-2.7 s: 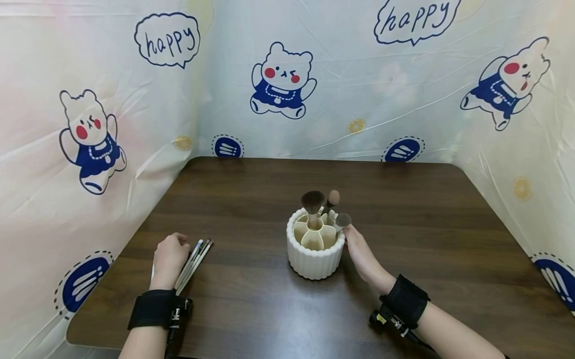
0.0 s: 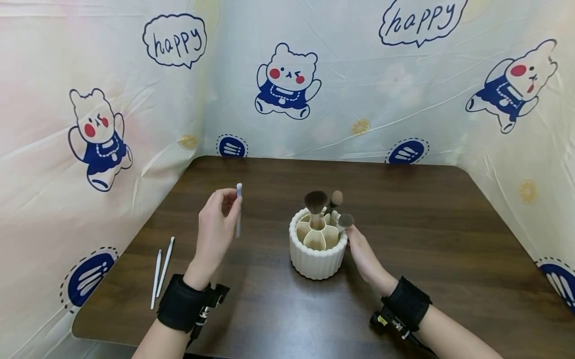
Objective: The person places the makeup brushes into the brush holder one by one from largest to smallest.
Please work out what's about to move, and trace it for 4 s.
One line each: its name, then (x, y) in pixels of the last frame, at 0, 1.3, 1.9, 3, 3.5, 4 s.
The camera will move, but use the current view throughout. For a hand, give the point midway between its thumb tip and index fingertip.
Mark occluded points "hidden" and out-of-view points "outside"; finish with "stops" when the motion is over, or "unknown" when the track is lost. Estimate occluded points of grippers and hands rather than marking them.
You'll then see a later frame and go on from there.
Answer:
pale blue makeup brush: (239, 210) (299, 215) (305, 217) stops
left hand: (230, 198) (288, 209) (293, 215) (292, 219) (258, 202) (192, 207)

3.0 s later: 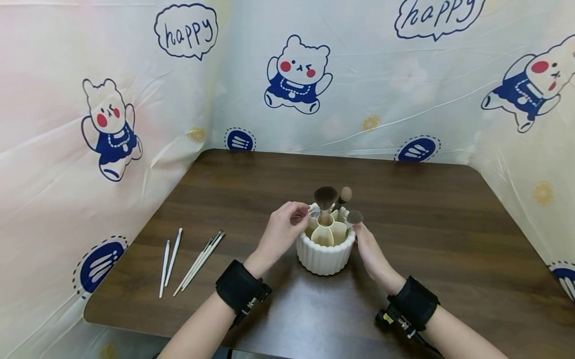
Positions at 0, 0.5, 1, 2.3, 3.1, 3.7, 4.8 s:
pale blue white-tipped makeup brush: (173, 257) (173, 257) hidden (176, 251) (175, 250) (210, 211) (297, 197)
left hand: (301, 215) (267, 197) (201, 200) (169, 237) (169, 236) (200, 191) (282, 187)

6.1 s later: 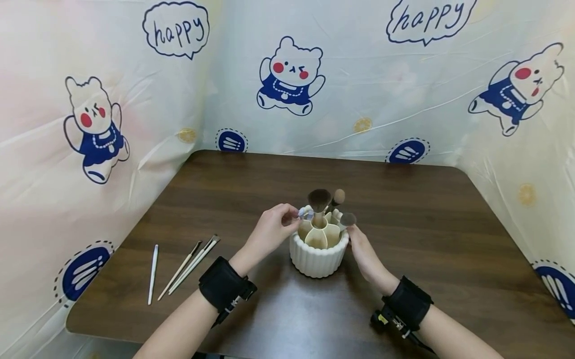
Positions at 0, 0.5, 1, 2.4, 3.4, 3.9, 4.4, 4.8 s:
white gray-tipped makeup brush: (194, 267) hidden hidden (209, 243) (293, 219) (302, 227) stops
left hand: (291, 221) (251, 214) (208, 238) (217, 226) (276, 206) (290, 217) (292, 223) (289, 226)

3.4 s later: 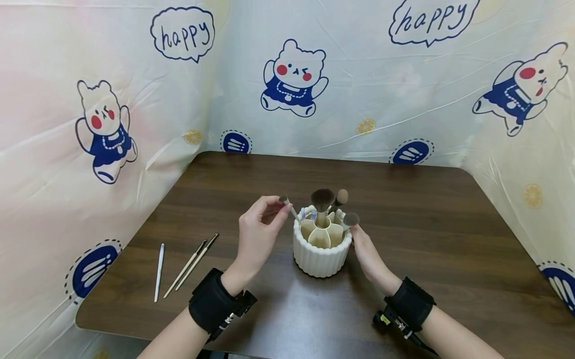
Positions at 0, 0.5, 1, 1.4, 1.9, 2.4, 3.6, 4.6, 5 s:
white gray-tipped makeup brush: (295, 213) (304, 223) (306, 227) (304, 226) (307, 199) stops
left hand: (280, 205) (293, 216) (295, 223) (293, 225) (290, 227) (289, 224) (289, 229) (293, 220) (295, 227)

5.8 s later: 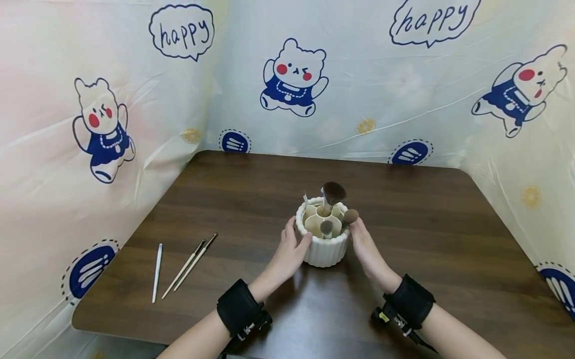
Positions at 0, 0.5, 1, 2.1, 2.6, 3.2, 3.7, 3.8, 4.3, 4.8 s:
cream dark-tipped makeup brush: (196, 262) (196, 262) (196, 262) hidden (197, 259) (216, 228) (268, 192) (274, 190) (294, 201) (301, 213)
left hand: (293, 224) (291, 224) (290, 221) (210, 232) (203, 242) (220, 216) (250, 182) (254, 180) (276, 193) (286, 207)

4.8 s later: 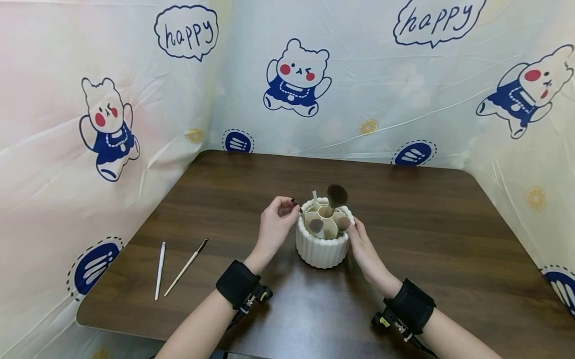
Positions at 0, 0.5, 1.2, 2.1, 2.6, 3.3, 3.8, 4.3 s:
thin cream detail brush: (186, 267) (186, 267) (186, 267) (186, 267) (187, 265) (187, 266) (188, 265) (193, 250)
left hand: (289, 206) (294, 209) (282, 211) (192, 242) (188, 252) (188, 252) (189, 252) (195, 234)

